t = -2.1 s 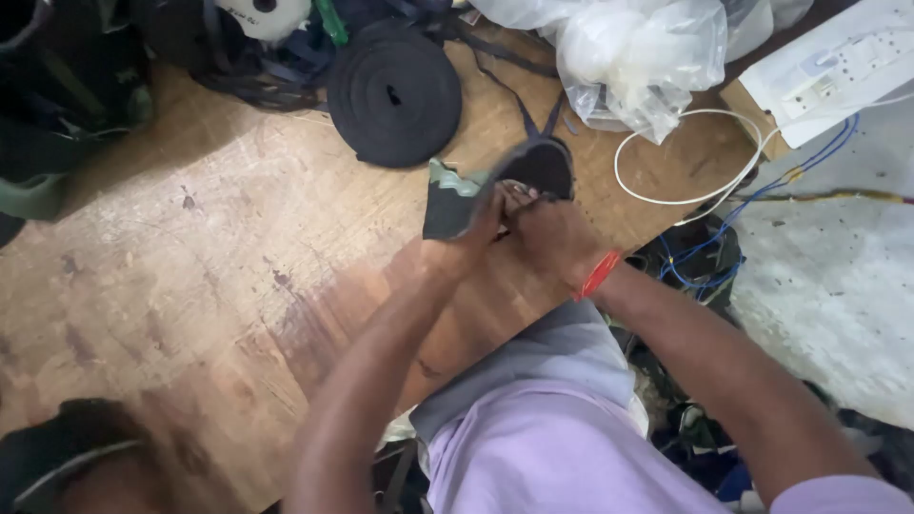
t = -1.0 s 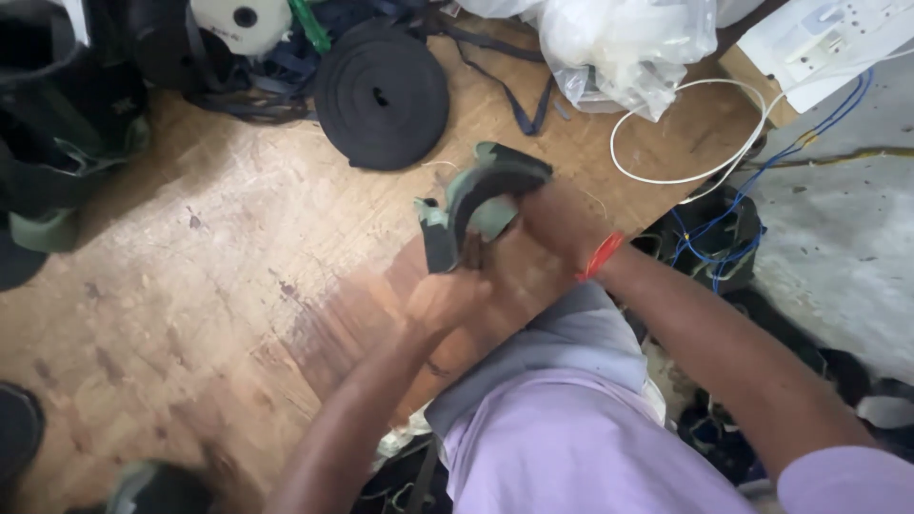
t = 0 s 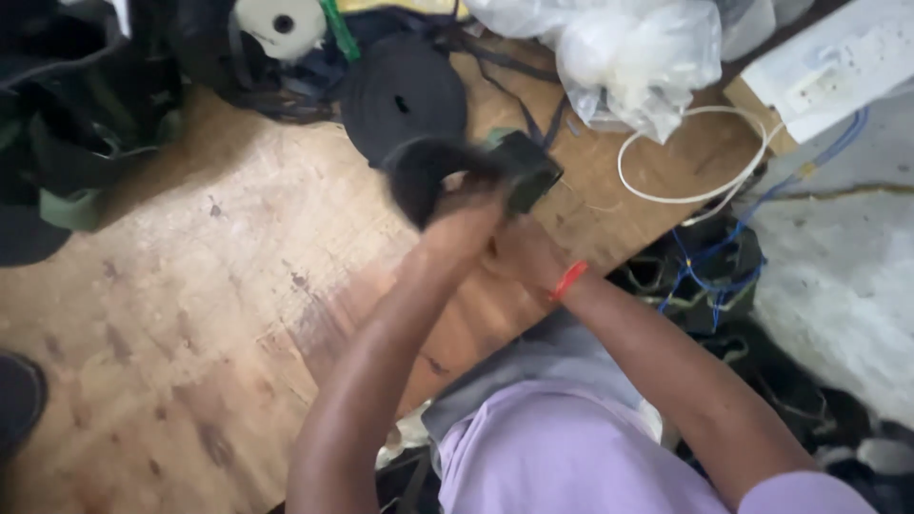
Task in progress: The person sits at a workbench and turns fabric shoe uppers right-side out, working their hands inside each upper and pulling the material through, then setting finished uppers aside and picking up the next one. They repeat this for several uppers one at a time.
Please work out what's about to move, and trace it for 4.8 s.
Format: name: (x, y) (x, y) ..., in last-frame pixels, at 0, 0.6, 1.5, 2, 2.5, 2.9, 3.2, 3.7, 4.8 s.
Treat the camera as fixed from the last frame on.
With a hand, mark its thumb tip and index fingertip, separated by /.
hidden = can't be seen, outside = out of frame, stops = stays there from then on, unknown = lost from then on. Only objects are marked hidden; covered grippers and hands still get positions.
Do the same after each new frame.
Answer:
black and green shoe upper: (474, 171) (432, 204) (456, 191) (452, 171) (464, 215) (465, 211) (458, 205) (481, 190) (490, 201)
left hand: (485, 209)/(495, 193) (450, 222)/(452, 207) (472, 204)/(473, 174) (470, 179)/(473, 159) (469, 225)/(470, 201) (472, 235)/(466, 206) (461, 238)/(459, 217) (497, 264)/(500, 239) (507, 238)/(476, 191)
right hand: (485, 245)/(485, 228) (471, 206)/(474, 199) (525, 204)/(508, 188) (503, 192)/(504, 186) (494, 259)/(496, 224) (491, 273)/(487, 216) (512, 249)/(492, 224) (485, 233)/(476, 220) (487, 301)/(485, 283)

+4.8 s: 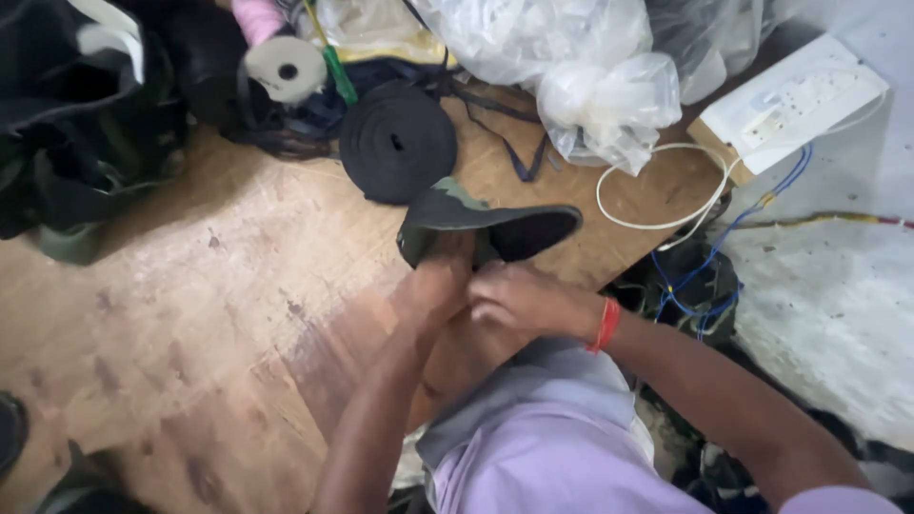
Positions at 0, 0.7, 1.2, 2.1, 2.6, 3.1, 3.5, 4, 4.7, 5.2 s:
black and green shoe upper: (478, 221) (498, 224) (502, 219) (500, 205) (502, 215) (500, 219) (502, 214) (500, 222) (508, 215) (514, 216)
left hand: (495, 256)/(466, 213) (463, 251)/(466, 230) (463, 252)/(456, 222) (468, 252)/(469, 240) (473, 269)/(474, 246) (499, 287)/(478, 235) (523, 292)/(496, 239) (521, 325)/(497, 271) (533, 318)/(500, 301) (436, 226)/(437, 184)
right hand: (477, 315)/(475, 299) (506, 242)/(475, 221) (470, 256)/(465, 204) (493, 201)/(491, 193) (493, 227)/(486, 210) (500, 247)/(483, 223) (515, 279)/(498, 260) (475, 252)/(457, 241) (489, 271)/(466, 249) (482, 319)/(458, 290)

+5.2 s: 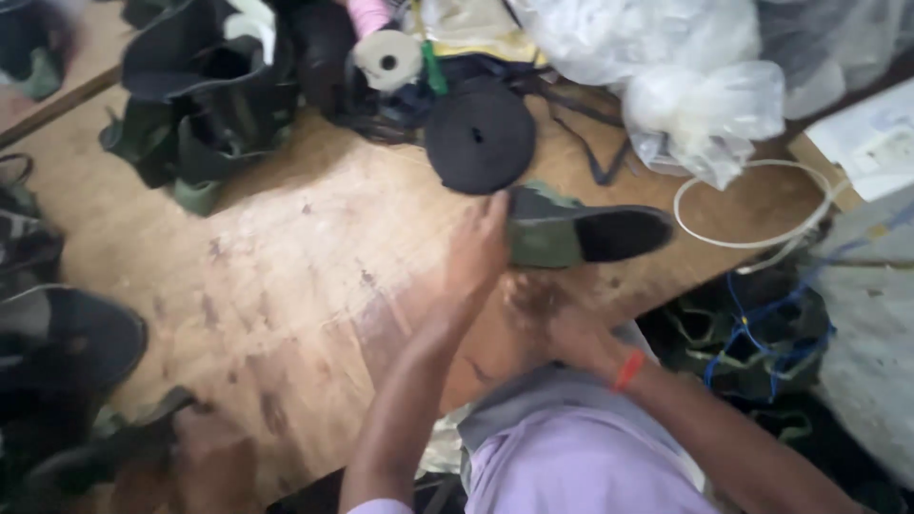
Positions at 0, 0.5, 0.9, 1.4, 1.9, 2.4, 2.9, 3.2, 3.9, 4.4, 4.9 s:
black and green shoe upper with white lining: (203, 50) (203, 50) (195, 75) (397, 132) (565, 287) (552, 280) (519, 248) (514, 234) (530, 207) (542, 210) (505, 192)
left hand: (496, 232)/(502, 192) (322, 100)/(301, 85) (218, 96)/(231, 120) (367, 192)/(360, 179) (519, 365)/(521, 361) (474, 251)/(460, 214) (514, 189)/(515, 161) (564, 317)/(577, 303) (522, 258)/(524, 236) (529, 290)/(529, 270) (544, 258)/(534, 224)
right hand: (529, 329)/(509, 297) (523, 333)/(514, 309) (517, 316)/(509, 289) (524, 318)/(540, 268) (615, 287)/(595, 239) (634, 278)/(628, 228) (591, 255)/(571, 208) (587, 244)/(583, 216) (556, 240)/(554, 231) (557, 240)/(554, 226) (500, 233)/(504, 226)

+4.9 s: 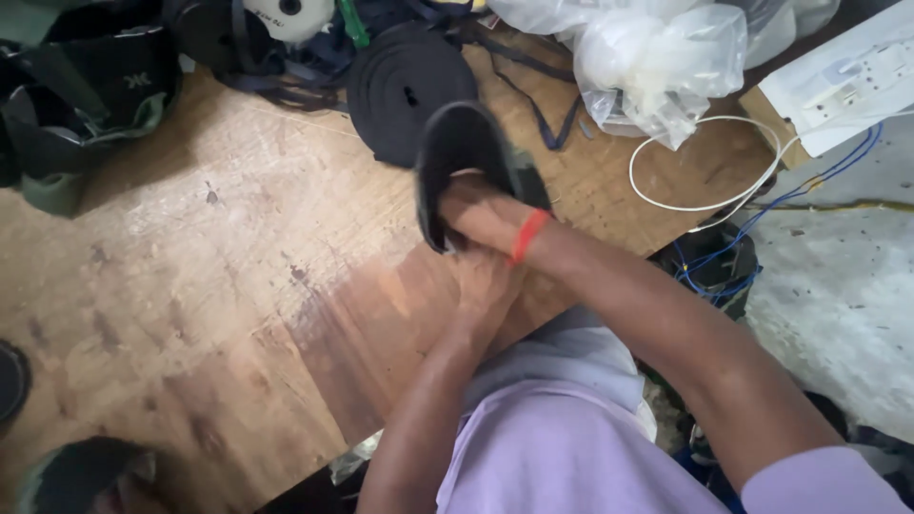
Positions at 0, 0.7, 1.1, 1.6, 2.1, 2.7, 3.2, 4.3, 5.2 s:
black and green shoe upper with white lining: (474, 171) (508, 152) (510, 178) (516, 183) (522, 170) (487, 156) (489, 172) (496, 186) (510, 200)
left hand: (510, 235)/(497, 198) (518, 236)/(500, 204) (511, 236)/(503, 230) (518, 241)/(509, 223) (523, 231)/(513, 225) (470, 200)/(475, 196) (486, 237)/(472, 198) (475, 231)/(493, 192) (495, 257)/(506, 219)
right hand: (460, 210)/(463, 201) (492, 186)/(497, 175) (506, 212)/(501, 220) (515, 202)/(492, 203) (520, 223)/(505, 202) (528, 232)/(503, 204) (521, 225)/(522, 221) (528, 233)/(517, 218) (535, 242)/(514, 206)

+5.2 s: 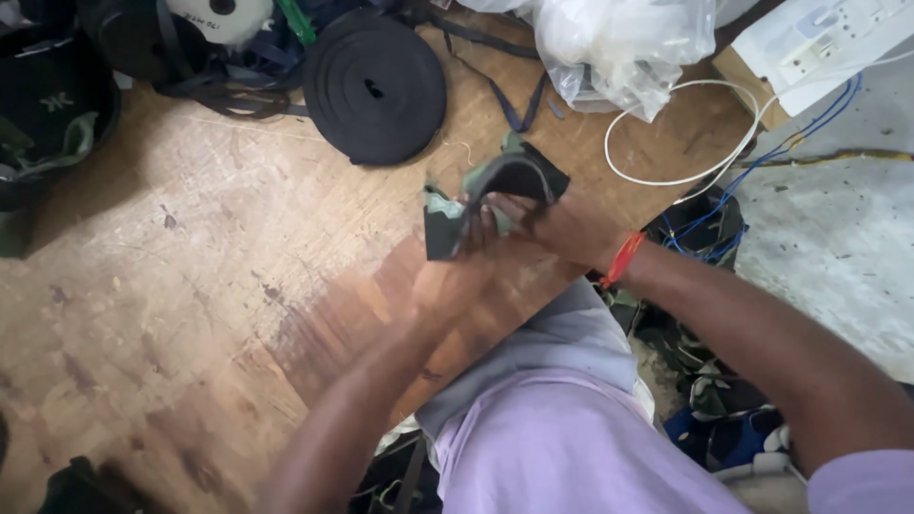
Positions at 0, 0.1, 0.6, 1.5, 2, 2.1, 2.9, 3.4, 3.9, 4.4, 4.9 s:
black and green shoe upper with white lining: (490, 188) (488, 196) (483, 179) (499, 166) (413, 196) (408, 191) (437, 170) (428, 167) (436, 182) (442, 187) (434, 179)
left hand: (480, 248)/(487, 209) (480, 256)/(489, 214) (488, 266)/(477, 276) (499, 248)/(507, 222) (428, 222)/(431, 217) (429, 215)/(429, 218) (456, 189)/(457, 167) (451, 158)/(441, 160) (450, 212)/(443, 190) (438, 225)/(438, 192) (448, 209)/(448, 193)
right hand: (519, 230)/(494, 195) (546, 236)/(507, 205) (497, 218)/(492, 208) (471, 218)/(457, 198) (465, 208)/(471, 199) (465, 202)/(457, 191) (505, 185)/(498, 178) (495, 205)/(488, 196) (520, 232)/(529, 224) (476, 271)/(476, 205) (456, 258)/(452, 203)

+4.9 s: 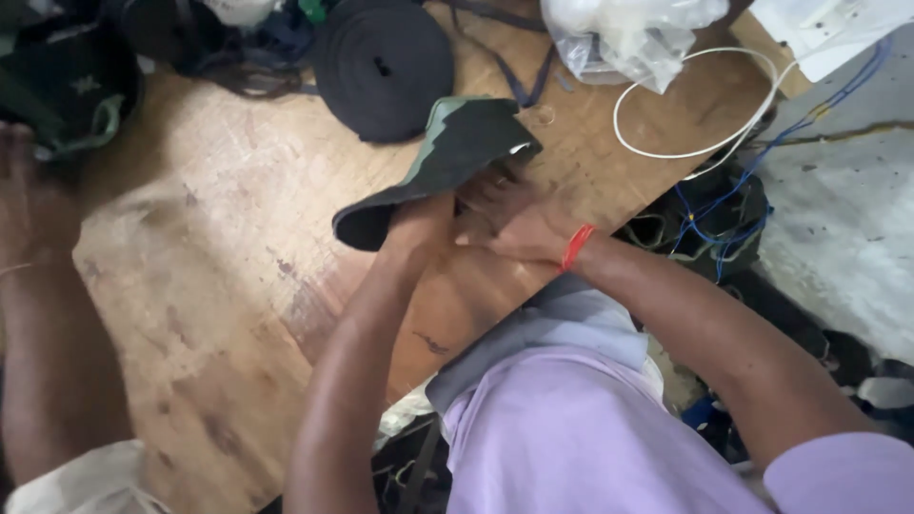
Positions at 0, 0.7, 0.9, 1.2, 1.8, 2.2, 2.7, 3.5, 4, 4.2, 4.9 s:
black and green shoe upper with white lining: (443, 164) (469, 158) (466, 164) (455, 168) (503, 163) (506, 154) (513, 153) (508, 145) (512, 167) (514, 172) (523, 165)
left hand: (457, 195)/(458, 179) (491, 237)/(491, 203) (506, 236)/(490, 219) (506, 233)/(502, 205) (483, 197)/(475, 158) (466, 189)/(463, 164) (472, 189)/(475, 156) (473, 200)/(471, 175) (475, 224)/(485, 194) (497, 236)/(489, 205) (527, 275)/(516, 204)
right hand: (462, 242)/(459, 187) (487, 201)/(480, 190) (475, 192)/(463, 174) (510, 214)/(489, 191) (501, 259)/(488, 239) (495, 171)/(481, 156) (488, 180)/(490, 146) (504, 158)/(489, 139) (526, 196)/(517, 178) (530, 201)/(518, 185) (528, 173)/(513, 152)

